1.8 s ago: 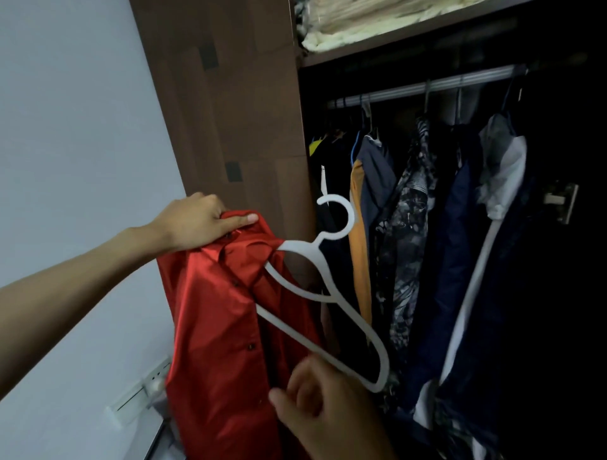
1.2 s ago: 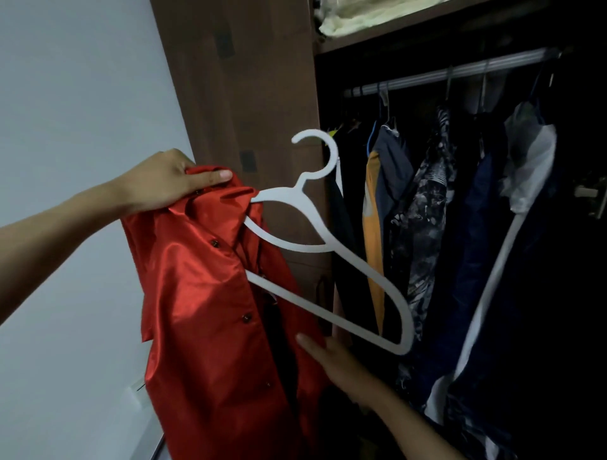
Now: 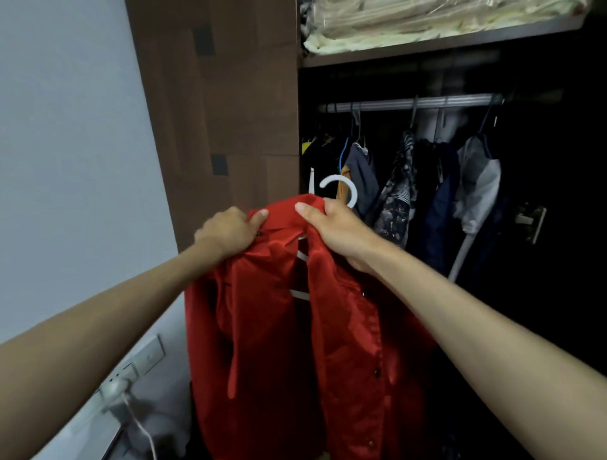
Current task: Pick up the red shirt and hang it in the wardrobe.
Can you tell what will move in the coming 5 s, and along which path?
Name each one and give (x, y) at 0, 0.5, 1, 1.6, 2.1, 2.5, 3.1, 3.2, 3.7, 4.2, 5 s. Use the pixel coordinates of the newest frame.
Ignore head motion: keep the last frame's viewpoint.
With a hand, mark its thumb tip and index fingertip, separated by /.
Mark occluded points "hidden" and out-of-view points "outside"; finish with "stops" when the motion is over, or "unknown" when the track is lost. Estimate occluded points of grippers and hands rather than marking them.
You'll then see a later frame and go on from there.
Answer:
red satin jacket: (303, 337) (313, 341) (258, 357) (243, 355) (248, 373) (254, 372) (249, 380) (251, 378) (257, 375) (255, 379) (261, 381)
white plastic hanger: (332, 204) (310, 188) (268, 234) (266, 227) (274, 237) (290, 207) (294, 213) (293, 206) (285, 211) (285, 203) (272, 213)
left hand: (270, 208)/(245, 238) (293, 257)/(280, 274) (242, 232)/(231, 258) (246, 227)/(242, 260) (249, 232)/(249, 264) (255, 222)/(260, 261) (250, 226)/(258, 260) (249, 226)/(254, 261) (246, 222)/(261, 258) (246, 230)/(250, 276) (242, 235)/(246, 278)
right hand: (291, 201)/(290, 221) (265, 223)/(281, 237) (326, 327)/(302, 262) (265, 290)/(263, 275) (245, 319)/(248, 308) (247, 261)/(253, 255) (245, 272)/(251, 266) (244, 273)/(252, 268) (245, 267)/(252, 247) (264, 266)/(275, 249) (270, 271)/(279, 249)

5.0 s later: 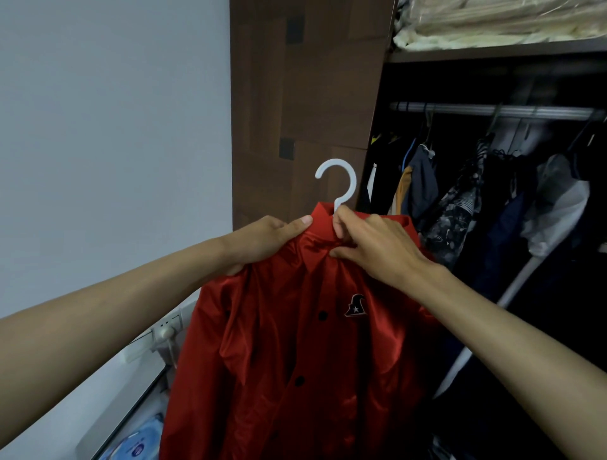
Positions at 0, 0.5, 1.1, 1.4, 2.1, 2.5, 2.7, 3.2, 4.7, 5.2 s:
red satin jacket: (308, 349) (302, 356) (303, 361) (317, 339) (363, 351) (352, 341) (338, 343) (354, 353) (380, 330) (440, 300)
white plastic hanger: (341, 199) (336, 221) (357, 246) (385, 223) (410, 222) (424, 221) (404, 222) (378, 226) (426, 203) (485, 161)
left hand: (312, 214)/(306, 255) (306, 224)/(299, 264) (303, 240)/(289, 255) (248, 193)/(242, 203) (299, 255)/(296, 260) (281, 227)/(273, 237) (268, 240)/(266, 240) (353, 219)/(354, 219) (422, 205)/(423, 213) (474, 170)/(484, 155)
right hand: (329, 253)/(342, 233) (333, 262)/(341, 252) (354, 198)/(351, 211) (402, 185)/(397, 196) (415, 175)/(413, 190) (442, 183)/(439, 195) (425, 187)/(423, 199) (373, 180)/(376, 194) (481, 333)/(461, 312) (478, 224)/(455, 230)

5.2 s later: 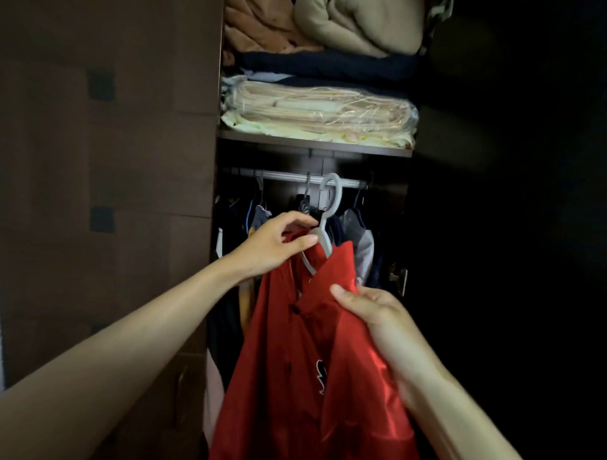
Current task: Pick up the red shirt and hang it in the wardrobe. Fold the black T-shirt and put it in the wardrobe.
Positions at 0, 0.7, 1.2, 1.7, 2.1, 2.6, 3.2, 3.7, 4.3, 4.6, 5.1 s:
red satin jacket: (318, 370) (265, 274) (269, 299) (270, 320) (259, 351) hidden hidden hidden hidden hidden hidden
white plastic hanger: (322, 235) (285, 179) (278, 189) (278, 189) hidden hidden hidden hidden hidden hidden hidden
left hand: (313, 239)/(317, 225) (259, 210)/(260, 207) (259, 242)/(256, 238) (268, 271)/(264, 260) (125, 368)/(122, 357) unknown
right hand: (333, 293)/(316, 300) (266, 210)/(266, 213) (261, 219)/(261, 226) (283, 268)/(282, 270) (140, 378)/(142, 386) unknown

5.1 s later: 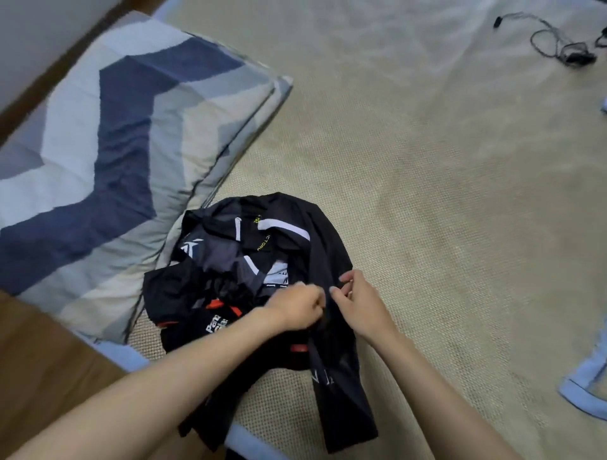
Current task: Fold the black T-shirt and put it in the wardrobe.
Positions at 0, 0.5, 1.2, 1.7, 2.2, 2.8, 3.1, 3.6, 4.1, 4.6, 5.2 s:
black T-shirt with yellow pattern: (280, 266) (268, 255) (281, 256) (289, 269) (317, 284) (303, 280) (307, 288) (318, 296) (350, 290) (372, 313) (371, 318)
left hand: (318, 308)/(324, 308) (281, 228)/(272, 238) (253, 246)/(253, 239) (297, 228)/(305, 210) (226, 266)/(217, 236) (238, 232)/(237, 228) (273, 274)/(273, 267) (245, 304)/(246, 290) (303, 250)/(298, 214) (333, 290)/(326, 259) (337, 305)/(341, 309)
right hand: (332, 287)/(341, 281) (297, 247)/(298, 217) (325, 296)/(338, 269) (306, 246)/(305, 235) (407, 317)/(440, 293) (291, 270)/(310, 240) (271, 240)/(264, 243) (314, 296)/(332, 248) (378, 255)/(384, 254) (433, 333)/(465, 342) (383, 272)/(404, 265)

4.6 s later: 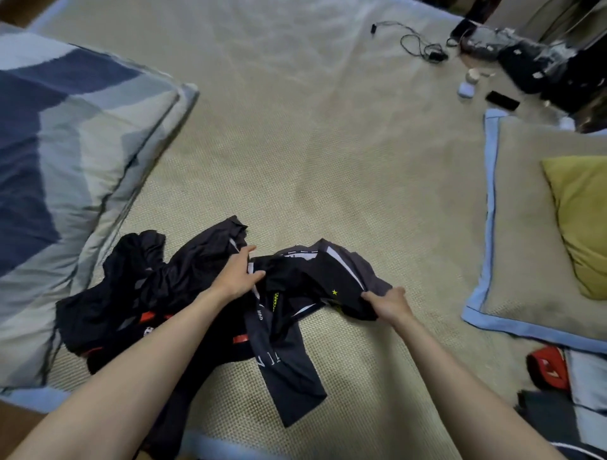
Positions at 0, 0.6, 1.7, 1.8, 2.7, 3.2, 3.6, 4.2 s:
black T-shirt with yellow pattern: (303, 289) (302, 292) (395, 243) (486, 221) hidden hidden hidden outside
left hand: (264, 275)/(253, 249) (266, 287)/(272, 290) (319, 128)/(375, 92) outside unknown
right hand: (354, 292)/(384, 296) (307, 250)/(327, 242) outside outside unknown

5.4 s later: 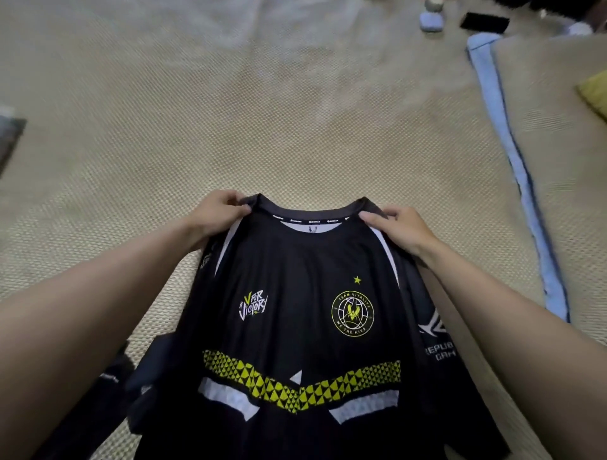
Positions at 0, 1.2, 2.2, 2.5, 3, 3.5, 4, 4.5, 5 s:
black T-shirt with yellow pattern: (302, 370) (292, 388) (305, 396) (309, 393) (308, 414) (277, 424) (240, 441) (239, 438) (239, 431)
left hand: (248, 209)/(251, 212) (447, 363)/(441, 316) (384, 236)/(388, 213) (377, 224)/(366, 191) (196, 279)/(172, 292) (143, 338)/(130, 353) (24, 288)/(56, 305) (19, 337)/(30, 359) outside/(4, 327)
right hand: (361, 217)/(365, 225) (545, 308)/(559, 345) (574, 316)/(562, 309) (566, 317)/(558, 298) (304, 303)/(296, 279) (189, 289)/(175, 266) (133, 278)/(130, 240) (121, 268)/(124, 254) (102, 253)/(104, 253)

